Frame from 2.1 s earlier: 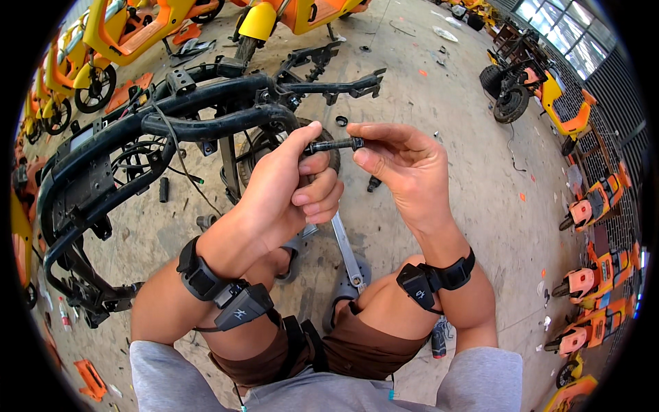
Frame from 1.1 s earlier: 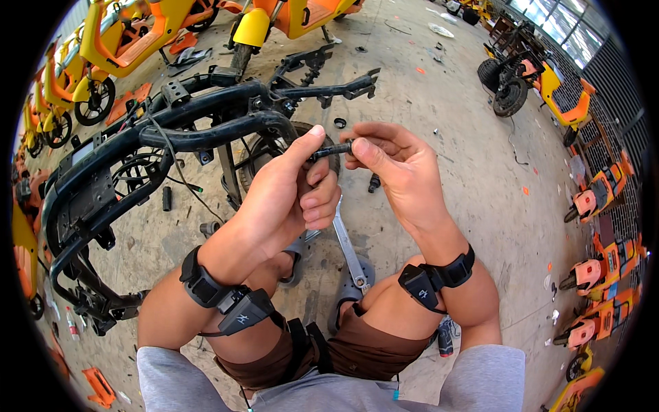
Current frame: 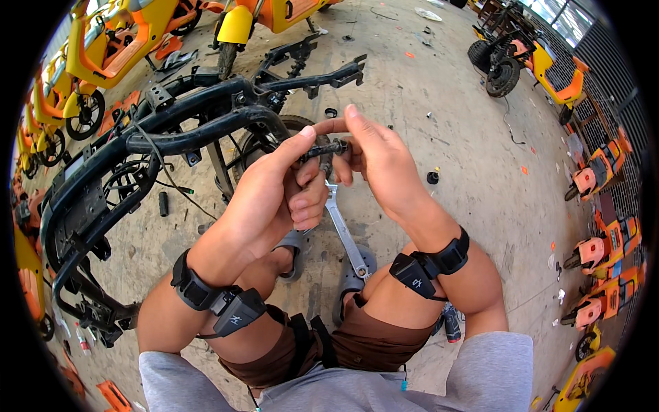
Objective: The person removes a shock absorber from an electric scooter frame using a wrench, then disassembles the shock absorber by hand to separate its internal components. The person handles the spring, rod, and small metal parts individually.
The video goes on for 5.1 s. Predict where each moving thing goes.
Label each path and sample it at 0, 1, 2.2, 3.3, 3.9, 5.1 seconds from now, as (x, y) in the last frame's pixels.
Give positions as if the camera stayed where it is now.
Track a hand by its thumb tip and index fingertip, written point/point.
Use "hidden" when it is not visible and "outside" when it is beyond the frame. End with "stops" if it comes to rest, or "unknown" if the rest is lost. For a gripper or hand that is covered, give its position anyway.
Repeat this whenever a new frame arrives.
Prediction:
small metal nut: (342, 147) (343, 149) (341, 147) (340, 155) (347, 149) (343, 163)
left hand: (304, 124)/(291, 180) (308, 129)/(298, 181) (312, 125)/(296, 179) (312, 128)/(289, 184) (307, 130)/(315, 178) (297, 132)/(293, 188)
right hand: (347, 119)/(319, 129) (346, 124)/(322, 134) (346, 126)/(320, 138) (334, 132)/(318, 139) (343, 123)/(323, 138) (346, 147)/(324, 152)

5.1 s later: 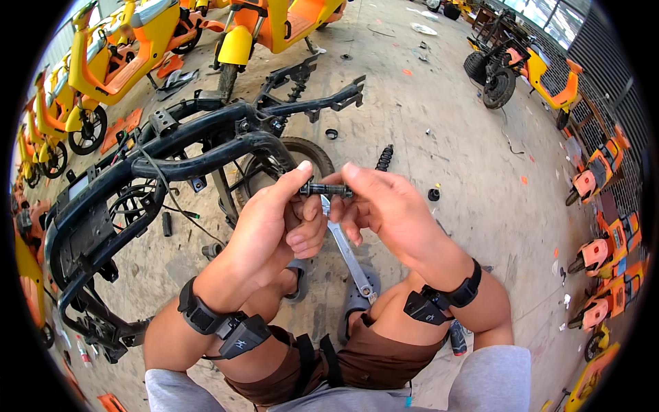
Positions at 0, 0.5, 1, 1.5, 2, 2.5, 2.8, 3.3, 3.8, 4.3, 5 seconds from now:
black metal bolt: (324, 190) (325, 193) (319, 187) (322, 184) (333, 184) (329, 187) (332, 186) (335, 186) (332, 183) (339, 182) (345, 182)
small metal nut: (347, 191) hidden hidden hidden (352, 183) (352, 183) (352, 183) (353, 184) (353, 175) (354, 165) (358, 163)
left hand: (301, 162)/(299, 217) (304, 164)/(305, 217) (301, 162)/(303, 214) (302, 160)/(303, 212) (310, 161)/(310, 212) (307, 163)/(311, 213) (308, 164)/(310, 214) (315, 166)/(319, 216) (314, 168)/(326, 210) (325, 183)/(333, 196) (334, 191)/(339, 196)
right hand: (350, 176)/(327, 180) (352, 173)/(327, 177) (345, 186)/(321, 175) (349, 194)/(322, 168) (357, 200)/(331, 168) (360, 195)/(331, 166) (359, 197)/(330, 167) (363, 186)/(336, 169) (360, 173)/(347, 160) (364, 168)/(350, 154) (370, 165)/(353, 152)

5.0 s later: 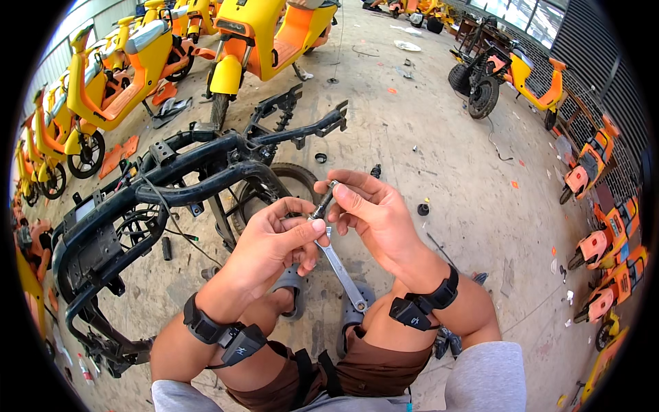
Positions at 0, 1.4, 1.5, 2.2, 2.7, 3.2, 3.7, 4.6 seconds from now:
black metal bolt: (323, 203) (303, 204) (298, 202) (311, 204) (312, 204) (310, 206) (307, 209) (314, 202)
small metal nut: (334, 185) (329, 200) (330, 197) (336, 199) (333, 199) (333, 201) (328, 206) (326, 195)
left hand: (314, 211)/(319, 216) (275, 181)/(290, 225) (268, 179)/(287, 224) (279, 186)/(299, 228) (281, 189)/(304, 224) (281, 188)/(299, 228) (279, 188)/(280, 234) (298, 195)/(308, 225)
right hand: (343, 186)/(329, 176) (343, 184)/(320, 186) (343, 182)/(320, 185) (347, 181)/(321, 192) (345, 182)/(323, 190) (348, 185)/(323, 193) (342, 191)/(320, 199) (335, 195)/(316, 187)

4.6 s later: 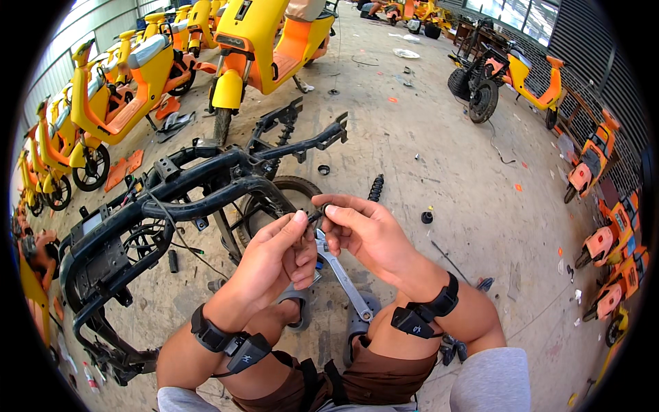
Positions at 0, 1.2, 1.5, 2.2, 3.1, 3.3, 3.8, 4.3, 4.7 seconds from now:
black metal bolt: (314, 216) (317, 225) (318, 229) (308, 232) (316, 220) (313, 226) hidden hidden hidden
left hand: (298, 210)/(309, 238) (295, 215)/(309, 247) (300, 220)/(309, 251) (294, 224)/(316, 243) (302, 219)/(313, 231) (301, 218)/(315, 219) (308, 224)/(319, 230) (314, 224)/(328, 227) (316, 223)/(331, 225)
right hand: (334, 208)/(315, 201) (342, 201)/(315, 215) (345, 203)/(315, 215) (339, 204)/(303, 222) (333, 205)/(310, 218) (325, 209)/(308, 220) (315, 220)/(298, 228) (318, 221)/(304, 233) (321, 221)/(304, 229)

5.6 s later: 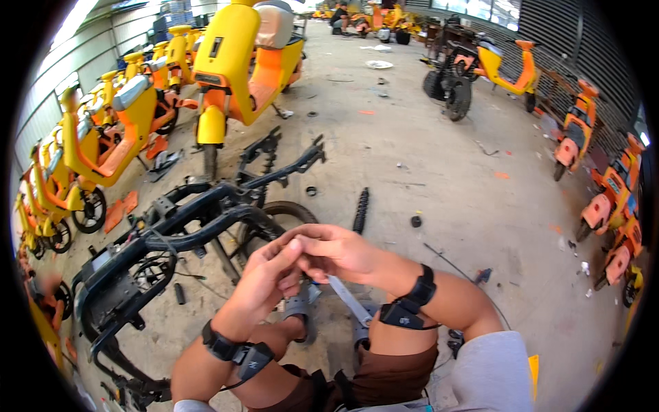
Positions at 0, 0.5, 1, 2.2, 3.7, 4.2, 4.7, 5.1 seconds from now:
left hand: (298, 241)/(312, 233) (300, 240)/(308, 246) (299, 244)/(305, 249) (286, 234)/(295, 260) (300, 248)/(308, 263) stops
right hand: (305, 236)/(286, 243) (306, 239)/(288, 242) (306, 242)/(289, 245) (296, 249)/(286, 239) (306, 232)/(295, 242) (308, 235)/(295, 240) (310, 236)/(294, 239) (305, 232)/(294, 244)

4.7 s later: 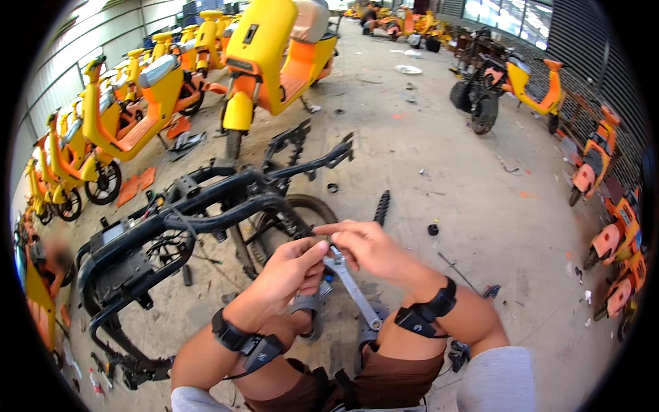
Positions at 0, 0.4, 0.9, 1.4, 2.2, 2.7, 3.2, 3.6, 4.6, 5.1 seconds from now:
black metal bolt: hidden hidden hidden (333, 241) (333, 242) (336, 248) (343, 245) (350, 247) (343, 250) hidden
left hand: (324, 242)/(330, 257) (326, 241)/(329, 256) (326, 242)/(329, 257) (329, 242)/(334, 258) (328, 241)/(334, 255) (330, 248)/(337, 265) (330, 241)/(336, 259) (337, 245)/(340, 263) (335, 251)/(334, 266) (332, 250)/(335, 267)

